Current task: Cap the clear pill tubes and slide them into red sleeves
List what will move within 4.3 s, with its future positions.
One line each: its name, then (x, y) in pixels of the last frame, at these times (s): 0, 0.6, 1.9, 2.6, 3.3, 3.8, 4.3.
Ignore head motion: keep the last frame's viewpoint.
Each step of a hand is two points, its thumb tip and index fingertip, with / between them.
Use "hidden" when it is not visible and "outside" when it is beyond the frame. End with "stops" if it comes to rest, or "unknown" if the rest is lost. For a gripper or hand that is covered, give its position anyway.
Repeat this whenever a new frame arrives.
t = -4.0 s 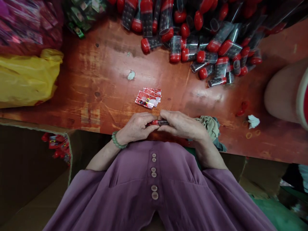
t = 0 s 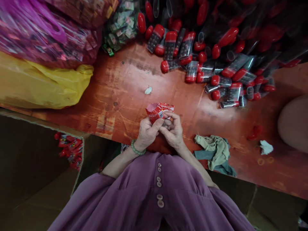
clear pill tube with red cap: (165, 121) (162, 120) (160, 119) (164, 125) (117, 139) hidden hidden
red printed sleeve: (156, 112) (157, 113) (158, 117) (166, 125) (121, 136) hidden hidden
red printed sleeve: (167, 108) (167, 108) (167, 108) (167, 108) (167, 108) (162, 112) (161, 114)
left hand: (162, 118)/(165, 121) (158, 118)/(162, 119) (167, 123)/(167, 117) (174, 135)/(181, 129) (128, 143)/(132, 130) unknown
right hand: (157, 128)/(164, 116) (158, 130)/(162, 117) (161, 127)/(168, 122) (170, 133)/(167, 124) (158, 133)/(159, 128) (168, 119)/(166, 107) (166, 118)/(163, 117)

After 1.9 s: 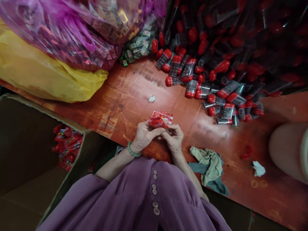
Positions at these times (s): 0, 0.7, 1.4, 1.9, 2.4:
clear pill tube with red cap: (159, 124) (163, 130) (119, 136) hidden hidden
red printed sleeve: (158, 123) (164, 131) (122, 135) hidden hidden
left hand: (165, 128)/(166, 124) (171, 140)/(178, 136) (128, 141)/(133, 131) unknown
right hand: (160, 132)/(166, 129) (168, 138)/(165, 131) (156, 138)/(158, 133) (166, 126)/(166, 115) (165, 125)/(162, 124)

